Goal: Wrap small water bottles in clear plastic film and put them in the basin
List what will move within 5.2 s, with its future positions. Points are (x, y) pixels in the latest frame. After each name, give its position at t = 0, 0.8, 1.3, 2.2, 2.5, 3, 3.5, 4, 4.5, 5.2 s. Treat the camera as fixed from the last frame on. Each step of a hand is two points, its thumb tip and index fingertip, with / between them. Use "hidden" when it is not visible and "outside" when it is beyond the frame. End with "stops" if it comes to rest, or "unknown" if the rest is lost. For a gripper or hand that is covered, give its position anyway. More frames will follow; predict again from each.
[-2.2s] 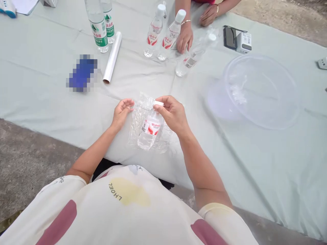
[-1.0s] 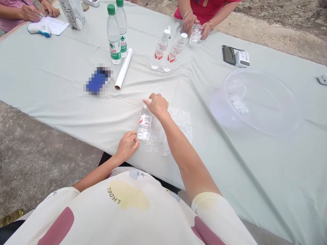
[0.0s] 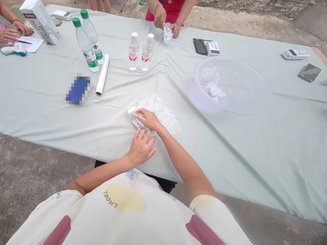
small red-label water bottle: (140, 121) (168, 119) (173, 117) (164, 128) (160, 128) (170, 127) (166, 102) (172, 63) stops
clear plastic film sheet: (155, 117) (167, 116) (172, 118) (164, 128) (160, 128) (170, 127) (167, 102) (172, 63) stops
clear plastic film sheet: hidden hidden hidden hidden hidden hidden hidden hidden (213, 78) (226, 50)
right hand: (137, 115)/(135, 112) (160, 114)/(161, 108) (175, 111)/(179, 109) (179, 133)/(177, 132) (174, 130)/(174, 123) (185, 122)/(189, 122) (181, 78)/(179, 86) (176, 43)/(179, 47) (217, 54)/(217, 54) (234, 54)/(229, 53)

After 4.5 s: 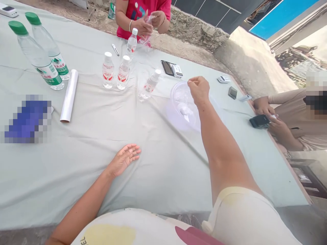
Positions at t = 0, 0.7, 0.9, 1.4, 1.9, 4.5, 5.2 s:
small red-label water bottle: (132, 44) (132, 44) (132, 44) (132, 44) (132, 44) hidden (115, 169)
clear plastic film sheet: (185, 102) (200, 88) (168, 138) (141, 170) (134, 170) (128, 169) (138, 164)
left hand: (133, 149)/(135, 146) (135, 150)/(138, 149) (134, 146)/(145, 149) (138, 168)/(142, 160) (113, 164)/(113, 169) (100, 179)/(99, 178) (99, 189)/(97, 188)
right hand: (186, 83)/(185, 82) (207, 93)/(203, 91) (177, 165)/(173, 165) (157, 180)/(149, 177) (153, 166)/(153, 168) unknown

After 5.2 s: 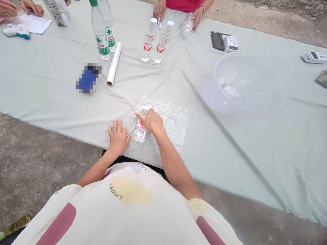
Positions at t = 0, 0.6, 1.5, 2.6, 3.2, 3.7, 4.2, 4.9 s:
small red-label water bottle: (142, 125) (142, 127) (177, 129) (202, 137) (213, 141) (204, 131) (191, 116) (185, 98)
clear plastic film sheet: (162, 125) (164, 127) (183, 129) (199, 135) (211, 137) (204, 127) (190, 115) (183, 100)
left hand: (128, 136)/(126, 135) (127, 137)/(128, 140) (175, 159)/(173, 148) (199, 188)/(204, 183) (183, 145)/(177, 148) (173, 125)/(180, 128) (157, 117)/(155, 118) (163, 110)/(167, 111)
right hand: (136, 111)/(147, 114) (139, 110)/(135, 113) (171, 118)/(166, 114) (182, 125)/(181, 122) (196, 129)/(203, 123) (176, 132)/(194, 124) (179, 132)/(176, 134) (187, 94)/(188, 94)

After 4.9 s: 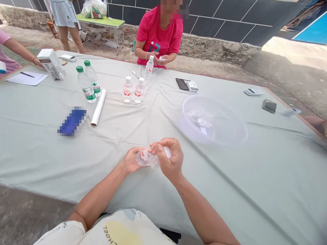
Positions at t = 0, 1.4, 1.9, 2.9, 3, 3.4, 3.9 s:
small red-label water bottle: (151, 157) (165, 101) stops
clear plastic film sheet: (151, 157) (165, 101) stops
clear plastic film sheet: hidden (204, 122) (173, 151) (142, 167) (145, 171) (147, 158) (148, 161)
left hand: (145, 152)/(148, 152) (147, 149)/(152, 149) (160, 152)/(164, 150) (145, 173)/(144, 161) (144, 169)/(144, 166) (124, 156)/(123, 153) (152, 157)/(155, 155)
right hand: (158, 145)/(159, 145) (205, 108)/(201, 110) (181, 152)/(178, 155) (138, 164)/(137, 166) (141, 164)/(141, 167) (160, 162)/(160, 163) (154, 161)/(153, 162)

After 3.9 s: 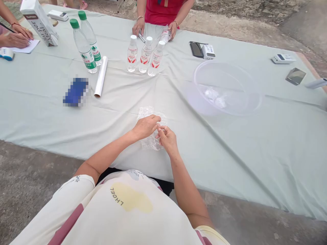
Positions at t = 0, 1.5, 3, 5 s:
small red-label water bottle: (156, 59) (156, 59) (130, 128) (169, 127)
clear plastic film sheet: (152, 129) (145, 128) (149, 128) (167, 124)
left hand: (156, 125)/(159, 124) (133, 140)/(136, 128) (120, 139)/(120, 141) unknown
right hand: (158, 128)/(157, 130) (152, 76)/(164, 66) (131, 112)/(132, 108) (161, 121)/(167, 111)

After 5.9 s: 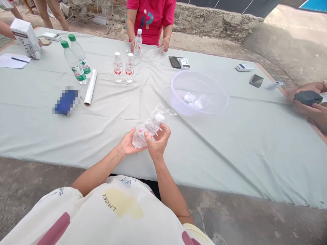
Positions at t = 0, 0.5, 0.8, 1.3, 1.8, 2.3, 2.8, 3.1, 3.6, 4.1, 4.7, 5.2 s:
small red-label water bottle: (147, 131) (137, 131) (137, 129) (138, 131) (139, 122) (146, 76) (145, 78) (145, 78) stops
small red-label water bottle: (137, 43) (137, 43) (137, 43) (137, 43) (137, 43) (137, 43) (137, 43) (137, 43) (137, 43) (131, 75) (128, 101) (128, 101)
clear plastic film sheet: (150, 128) (138, 130) (137, 129) (138, 131) (139, 122) (146, 76) (145, 78) (145, 78) stops
left hand: (138, 128)/(144, 132) (129, 127)/(129, 131) (125, 122)/(124, 122) (135, 119)/(146, 133) (143, 119)/(144, 123) (138, 117)/(141, 120) (137, 117)/(141, 119) (137, 117)/(140, 120) (137, 117)/(140, 120) (137, 117)/(140, 119) (142, 127)/(145, 128) (142, 136)/(143, 137)
right hand: (146, 133)/(158, 124) (144, 137)/(140, 138) (144, 130)/(146, 123) (132, 127)/(134, 124) (135, 110)/(136, 109) (148, 65)/(153, 68) (148, 74)/(153, 69) (148, 74)/(154, 69) (150, 61)/(154, 52) (133, 75)/(133, 71) (142, 78)/(145, 79) (186, 102)/(182, 100)

